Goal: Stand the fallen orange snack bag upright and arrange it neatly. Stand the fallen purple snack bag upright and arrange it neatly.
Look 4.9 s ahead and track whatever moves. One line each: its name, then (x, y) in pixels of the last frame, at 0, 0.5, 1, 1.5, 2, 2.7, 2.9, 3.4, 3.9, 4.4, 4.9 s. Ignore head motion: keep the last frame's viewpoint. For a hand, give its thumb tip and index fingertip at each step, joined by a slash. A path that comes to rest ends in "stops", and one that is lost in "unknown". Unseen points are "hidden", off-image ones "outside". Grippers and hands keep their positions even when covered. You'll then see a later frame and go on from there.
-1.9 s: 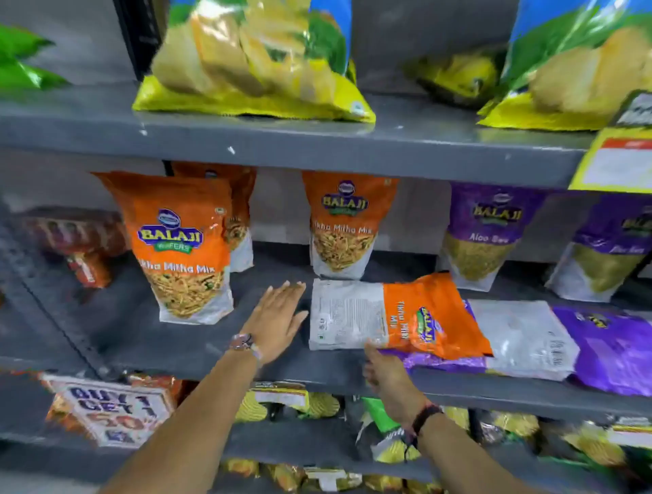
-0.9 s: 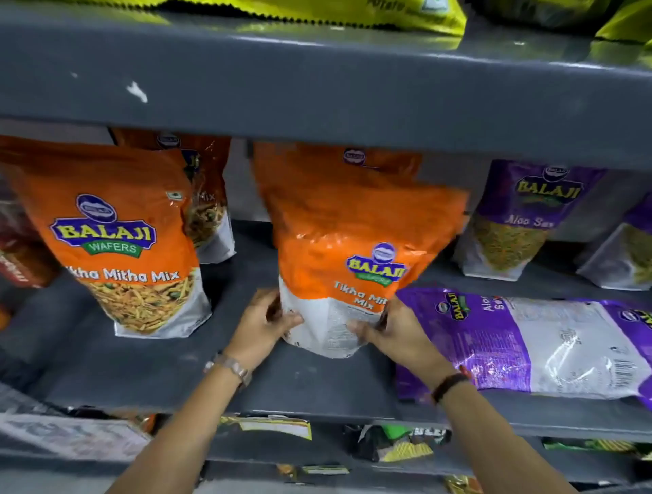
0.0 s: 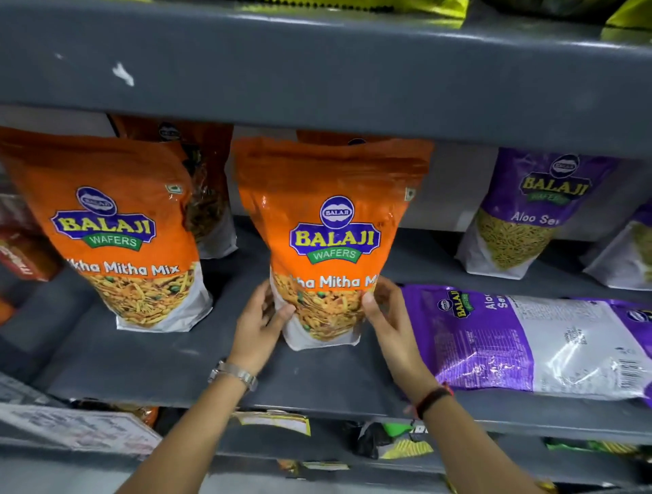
purple Balaji Aloo Sev bag: (525, 342) (525, 342) (500, 344) (513, 282) (512, 259) (517, 278) (496, 260) (503, 267) (542, 267) stops
purple Balaji Aloo Sev bag: (640, 326) (640, 326) (640, 326) (640, 326) (640, 326) (640, 326) (640, 326) (640, 326) (640, 326) (619, 349) (649, 288)
left hand: (295, 305)/(285, 277) (313, 310)/(265, 278) (523, 382)/(527, 413) (515, 301)/(525, 318) (514, 335)/(486, 298) (514, 342)/(490, 302) (457, 320)/(452, 288) (466, 317)/(453, 275) outside outside outside
right hand: (363, 298)/(364, 276) (362, 312)/(387, 272) (531, 302)/(527, 300) (580, 302)/(579, 301) (542, 344)/(536, 293) (557, 281)/(535, 266) (549, 320)/(553, 295) (525, 326)/(547, 286) outside/(648, 278) outside outside

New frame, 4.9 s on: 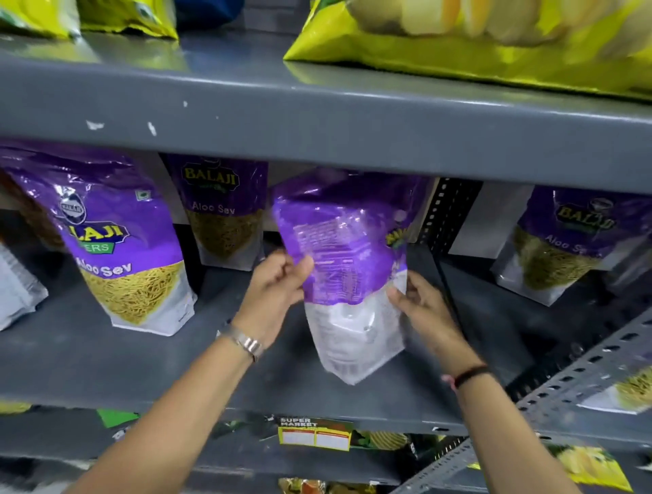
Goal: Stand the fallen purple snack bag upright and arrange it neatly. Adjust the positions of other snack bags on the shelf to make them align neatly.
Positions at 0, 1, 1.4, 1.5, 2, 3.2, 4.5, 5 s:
purple Balaji Aloo Sev bag: (107, 242) (107, 242) (107, 242) (107, 242) (107, 242) (107, 242) (185, 266) (186, 269)
purple Balaji Aloo Sev bag: (348, 277) (344, 277) (339, 265) (340, 264) (375, 270) (399, 281) stops
left hand: (305, 259)/(309, 264) (345, 365)/(307, 309) (293, 331)/(295, 304) (306, 345)/(301, 306) (337, 357)/(319, 335) (133, 333)/(80, 306) (169, 357)/(162, 325) (169, 360)/(160, 323)
right hand: (386, 289)/(385, 273) (391, 296)/(376, 282) (347, 343)/(373, 312) (339, 351)/(367, 307) (377, 366)/(391, 325) (227, 342)/(246, 313) (200, 364)/(228, 322) (199, 368)/(229, 324)

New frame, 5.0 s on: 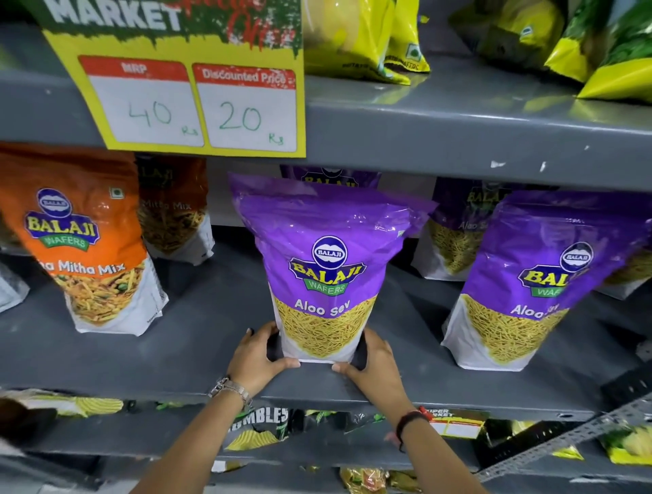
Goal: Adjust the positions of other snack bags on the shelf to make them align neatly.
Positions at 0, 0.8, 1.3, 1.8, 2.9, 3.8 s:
orange Balaji Tikha Mitha Mix bag: (81, 242) (100, 242) (120, 247) (122, 257) (95, 255) (95, 255)
orange Balaji Tikha Mitha Mix bag: (10, 285) (10, 285) (10, 285) (10, 285) (10, 285) outside
left hand: (300, 359)/(280, 324) (104, 327)/(59, 279) (110, 338)/(100, 296) (98, 350)/(96, 310) outside outside
right hand: (332, 365)/(349, 324) (135, 337)/(183, 294) (125, 339)/(156, 302) (135, 352)/(166, 315) outside/(29, 284) outside

